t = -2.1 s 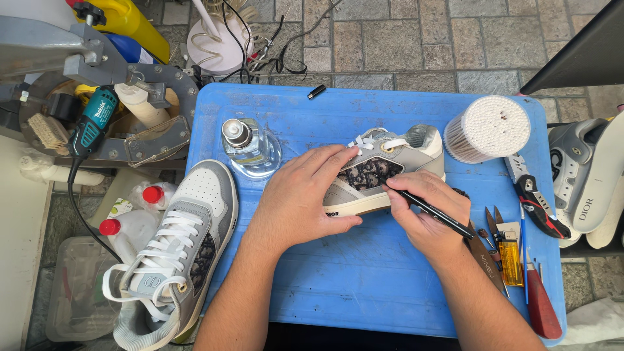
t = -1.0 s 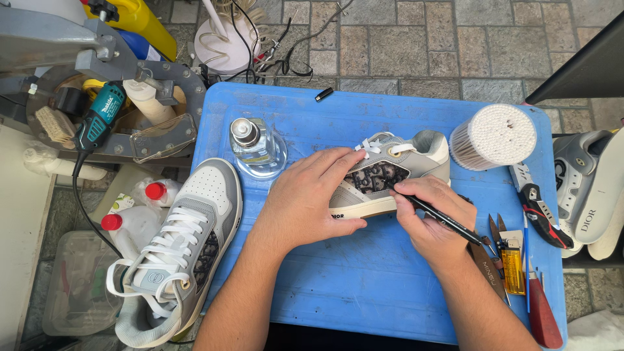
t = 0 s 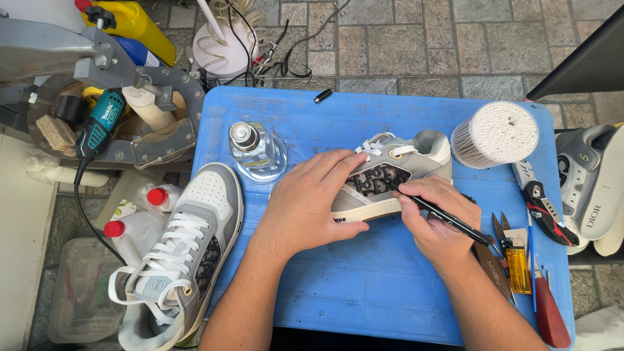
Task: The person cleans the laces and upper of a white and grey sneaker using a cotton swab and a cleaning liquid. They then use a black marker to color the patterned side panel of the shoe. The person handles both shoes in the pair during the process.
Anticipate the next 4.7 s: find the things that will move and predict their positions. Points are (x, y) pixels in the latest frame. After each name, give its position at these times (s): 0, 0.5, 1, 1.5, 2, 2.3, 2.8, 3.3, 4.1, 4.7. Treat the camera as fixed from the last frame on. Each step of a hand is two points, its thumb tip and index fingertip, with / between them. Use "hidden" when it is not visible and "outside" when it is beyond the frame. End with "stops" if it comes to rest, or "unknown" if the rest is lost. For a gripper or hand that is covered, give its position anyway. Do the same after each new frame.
black marker pen: (444, 216) (440, 217) (446, 216) (442, 217) (443, 217) (443, 217) (445, 215) (443, 214) (443, 217) (422, 223)
right hand: (401, 197)/(404, 185) (400, 195)/(402, 185) (402, 202)/(408, 193) (399, 203)/(405, 195) (400, 203)/(405, 195) (400, 203)/(405, 196) (399, 203)/(404, 195) (401, 202)/(405, 195) (398, 204)/(403, 195) (383, 208)/(387, 198)

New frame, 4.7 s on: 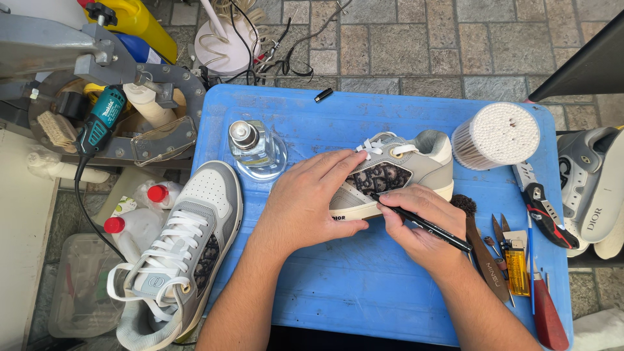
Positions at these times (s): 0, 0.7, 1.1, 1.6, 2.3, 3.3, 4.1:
black marker pen: (422, 222) (425, 221) (421, 222) (420, 222) (419, 224) (422, 218) (470, 208)
right hand: (383, 207)/(387, 197) (384, 205)/(387, 195) (384, 205)/(387, 195) (383, 205)/(386, 195) (384, 205)/(386, 196) (383, 206)/(386, 197) (429, 194)/(433, 186)

